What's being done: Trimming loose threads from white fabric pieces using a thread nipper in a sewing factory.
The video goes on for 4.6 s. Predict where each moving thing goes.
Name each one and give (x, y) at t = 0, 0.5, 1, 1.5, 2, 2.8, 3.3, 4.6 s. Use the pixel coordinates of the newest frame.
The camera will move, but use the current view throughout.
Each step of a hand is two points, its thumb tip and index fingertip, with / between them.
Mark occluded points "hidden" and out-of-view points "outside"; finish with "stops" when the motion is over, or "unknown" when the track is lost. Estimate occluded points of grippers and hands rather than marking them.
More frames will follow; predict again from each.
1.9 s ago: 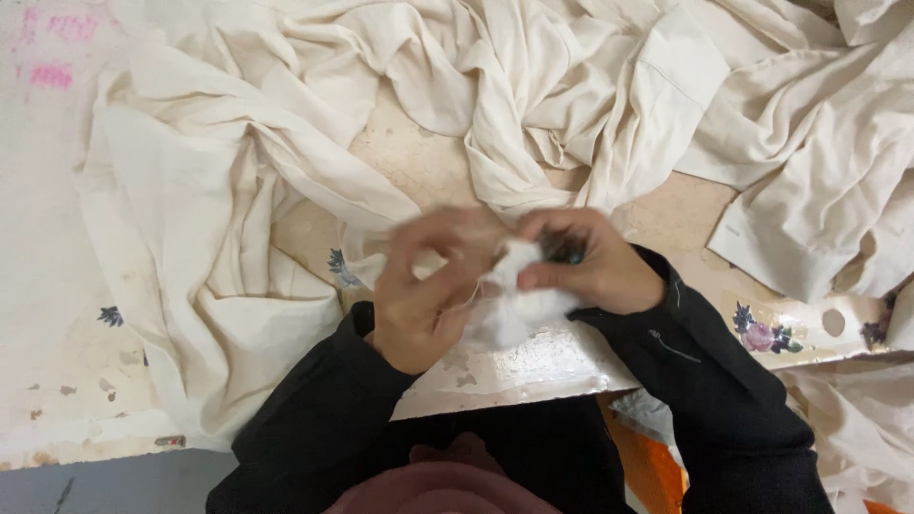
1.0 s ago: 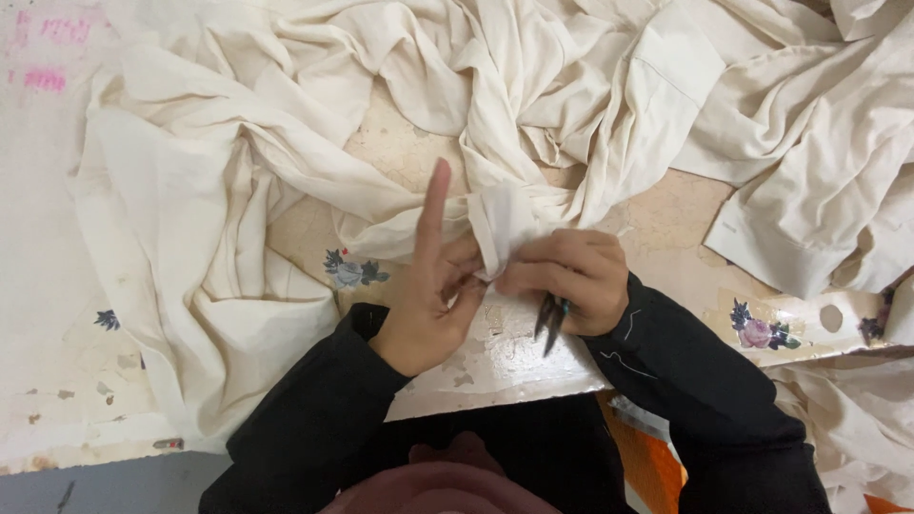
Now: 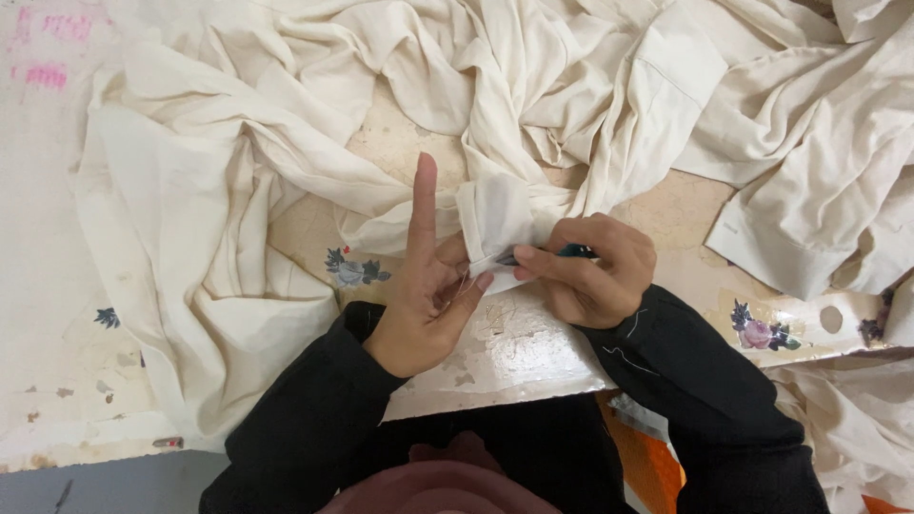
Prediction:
black and teal thread nipper: (550, 254) (528, 261) (557, 222) (647, 217) (612, 281) (612, 212) (605, 241) (550, 280)
cream shirt with cuffed sleeves: (496, 224) (498, 224) (492, 218) (565, 221) (532, 285) (465, 225) (477, 227) (456, 229)
left hand: (493, 275)/(417, 171) (496, 279)/(426, 181) (439, 245)/(442, 207) (432, 226)/(402, 161) (487, 248)/(479, 198) (484, 275)/(459, 201) (478, 259)/(460, 200) (478, 235)/(464, 190)
right hand: (517, 256)/(520, 253) (497, 271)/(505, 261) (550, 212)/(550, 252) (582, 208)/(562, 183) (573, 320)/(578, 323) (531, 197)/(553, 166) (540, 225)/(537, 236) (486, 278)/(495, 253)

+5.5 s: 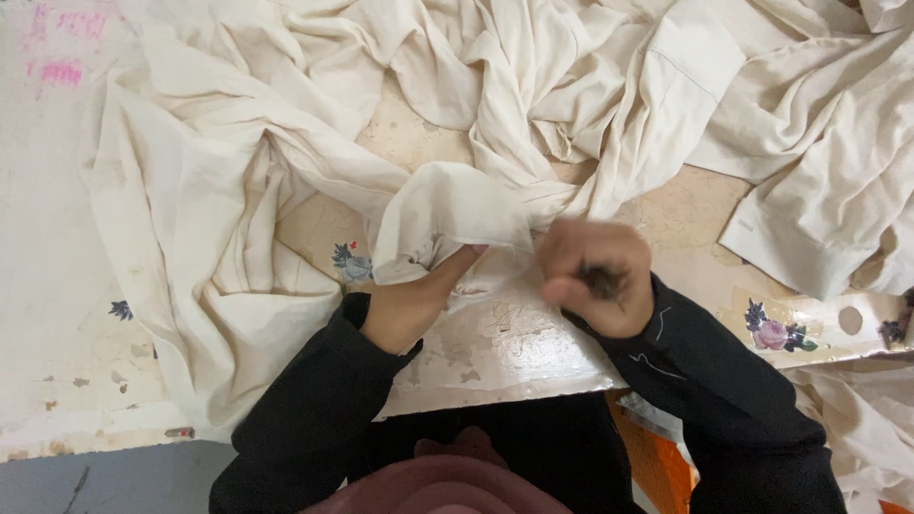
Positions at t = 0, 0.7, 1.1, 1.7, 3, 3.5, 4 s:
black and teal thread nipper: (600, 281) (525, 246) (529, 250) (619, 247) (649, 218) (562, 271) (630, 262)
left hand: (487, 237)/(444, 183) (485, 247)/(454, 194) (504, 246)/(456, 195) (486, 231)/(449, 187) (498, 246)/(467, 193) (491, 247)/(457, 195) (493, 228)/(457, 210)
right hand: (533, 291)/(547, 287) (511, 253)/(511, 235) (512, 253)/(513, 237) (559, 228)/(553, 251) (639, 172)/(638, 181) (501, 249)/(510, 240) (562, 247)/(556, 261)

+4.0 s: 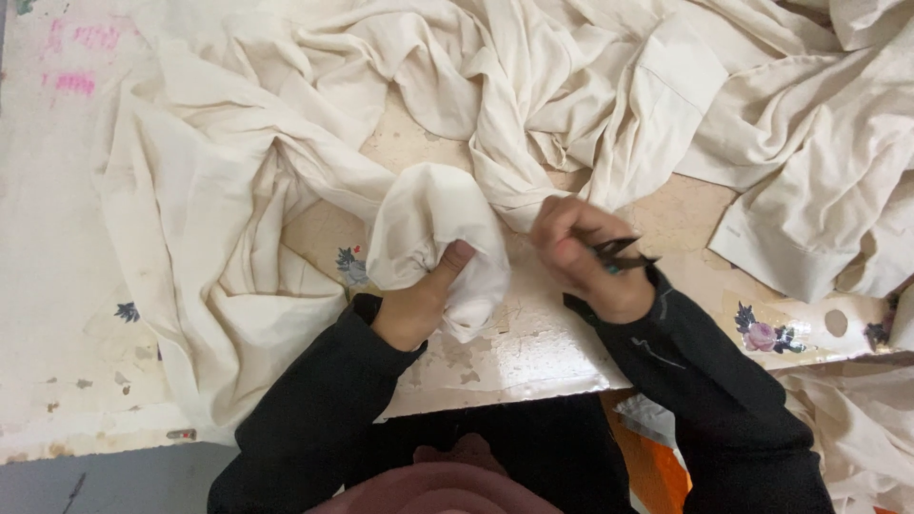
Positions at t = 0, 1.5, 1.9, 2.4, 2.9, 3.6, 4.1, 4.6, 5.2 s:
black and teal thread nipper: (617, 254) (544, 267) (575, 232) (527, 275) (542, 269) (493, 220) (618, 135) (638, 161) (655, 187)
cream shirt with cuffed sleeves: (436, 231) (432, 236) (420, 228) (427, 231) (425, 222) (410, 195) (420, 187) (457, 210) (450, 206)
left hand: (488, 225)/(454, 211) (477, 246)/(470, 217) (465, 239)/(457, 201) (465, 225)/(455, 192) (461, 220)/(448, 189) (439, 189)/(440, 177) (402, 184)/(409, 185) (450, 218)/(453, 189) (461, 216)/(454, 170)
right hand: (553, 240)/(547, 255) (490, 259)/(501, 260) (518, 212)/(519, 213) (483, 249)/(493, 263) (507, 243)/(495, 256) (495, 226)/(502, 211) (595, 150)/(603, 123) (617, 138)/(547, 156) (594, 170)/(594, 210)

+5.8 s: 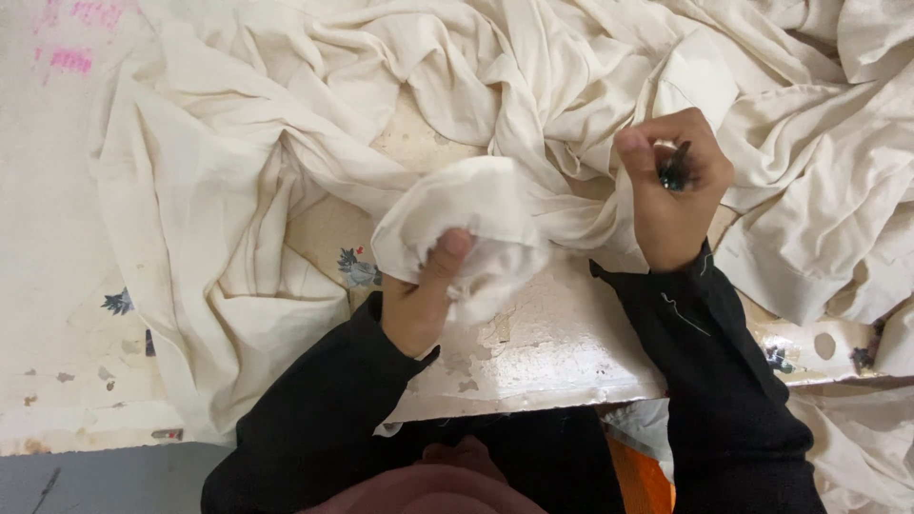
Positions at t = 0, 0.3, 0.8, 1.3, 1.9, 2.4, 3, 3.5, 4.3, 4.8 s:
black and teal thread nipper: (674, 167) (603, 232) (631, 187) (686, 168) (648, 181) (588, 279) (608, 275) (551, 231) (566, 244) (550, 258)
cream shirt with cuffed sleeves: (464, 221) (503, 246) (535, 231) (560, 197) (503, 204) (510, 215) (512, 279) (495, 269) stops
left hand: (455, 229)/(471, 191) (519, 258)/(520, 225) (501, 234)/(507, 231) (480, 207)/(480, 242) (494, 236)/(503, 214) (511, 252)/(511, 237) (499, 262)/(500, 259) (480, 256)/(489, 269) (488, 261)/(483, 282) (494, 266)/(484, 285)
right hand: (625, 125)/(625, 141) (571, 220)/(553, 175) (572, 164)/(573, 184) (634, 147)/(619, 176) (596, 142)/(601, 126) (525, 251)/(524, 243) (545, 247)/(535, 259) (526, 242)/(546, 205) (544, 253)/(543, 223) (531, 266)/(523, 241)

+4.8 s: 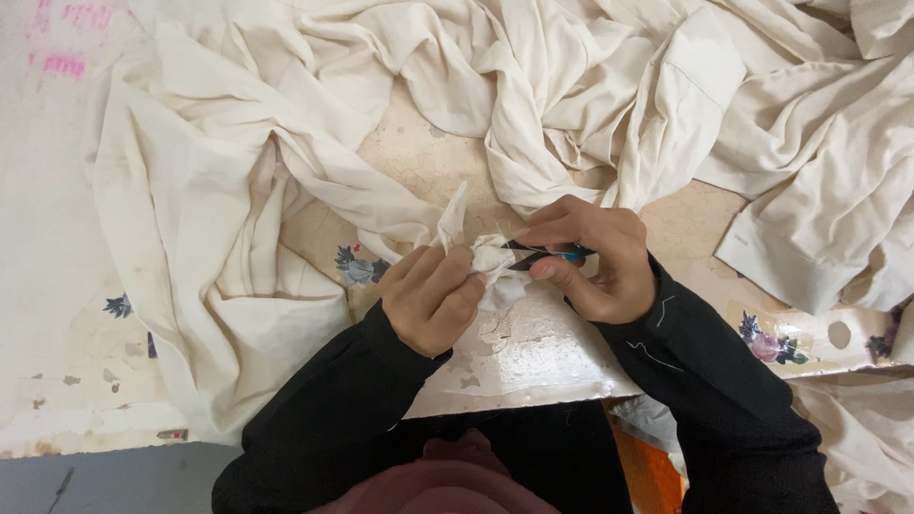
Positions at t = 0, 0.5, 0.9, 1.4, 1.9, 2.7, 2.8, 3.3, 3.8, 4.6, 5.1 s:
black and teal thread nipper: (548, 256) (562, 255) (610, 255) (557, 254) (570, 280) (541, 254) (542, 255) (578, 253) (606, 217) (596, 216) (590, 215)
cream shirt with cuffed sleeves: (490, 264) (497, 268) (510, 288) (504, 299) (508, 295) (492, 270) (492, 270) (503, 272) (519, 235) (506, 240) (478, 219)
left hand: (490, 265)/(481, 285) (482, 265)/(485, 279) (519, 255)/(517, 248) (505, 246)/(510, 245) (514, 260)/(505, 253) (503, 258)/(487, 264) (509, 259)/(491, 267) (481, 234)/(472, 241) (384, 211)/(426, 168) (469, 228)/(491, 184) (441, 238)/(424, 158)
right hand: (529, 264)/(520, 238) (537, 258)/(539, 233) (552, 240)/(551, 233) (537, 260)/(540, 228) (517, 281)/(537, 237) (519, 270)/(531, 234) (520, 270)/(528, 237) (524, 237)/(527, 233) (545, 198)/(543, 210) (548, 171)/(532, 174) (563, 195)/(541, 197)

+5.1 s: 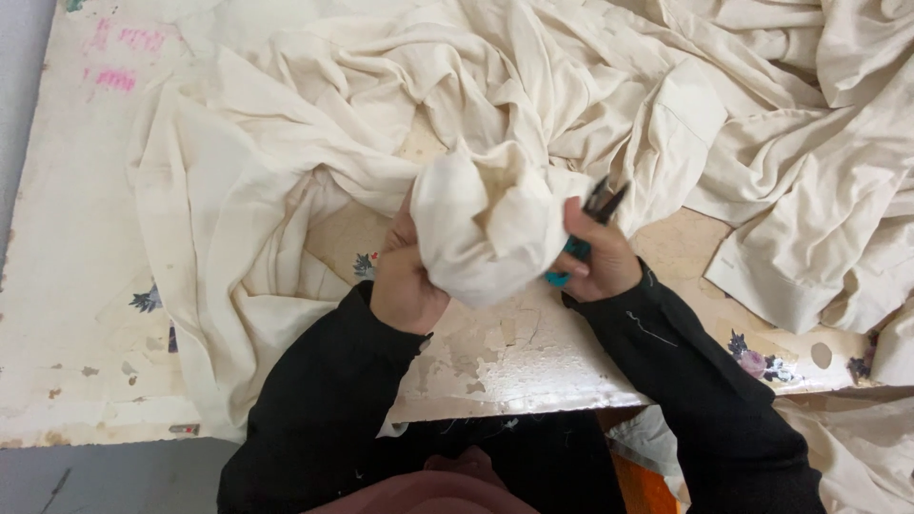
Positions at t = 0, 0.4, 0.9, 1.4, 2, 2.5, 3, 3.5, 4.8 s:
black and teal thread nipper: (588, 228) (650, 238) (625, 203) (615, 233) (600, 253) (571, 249) (566, 285) (578, 262) (575, 249)
cream shirt with cuffed sleeves: (488, 228) (524, 254) (522, 237) (521, 223) (521, 260) (511, 258) (504, 237) (522, 235) (512, 258)
left hand: (455, 243)/(443, 172) (458, 267)/(478, 274) (486, 270)/(484, 240) (503, 261)/(470, 172) (518, 256)/(504, 246) (500, 238)/(498, 237) (497, 238)/(473, 218) (527, 265)/(500, 213) (508, 250)/(483, 230)
right hand: (565, 210)/(545, 211) (591, 276)/(574, 222) (581, 214)/(582, 181) (579, 212)/(567, 196) (563, 227)/(559, 234) (512, 260)/(518, 217) (516, 260)/(514, 260) (528, 237)/(531, 236) (515, 237)/(516, 247)

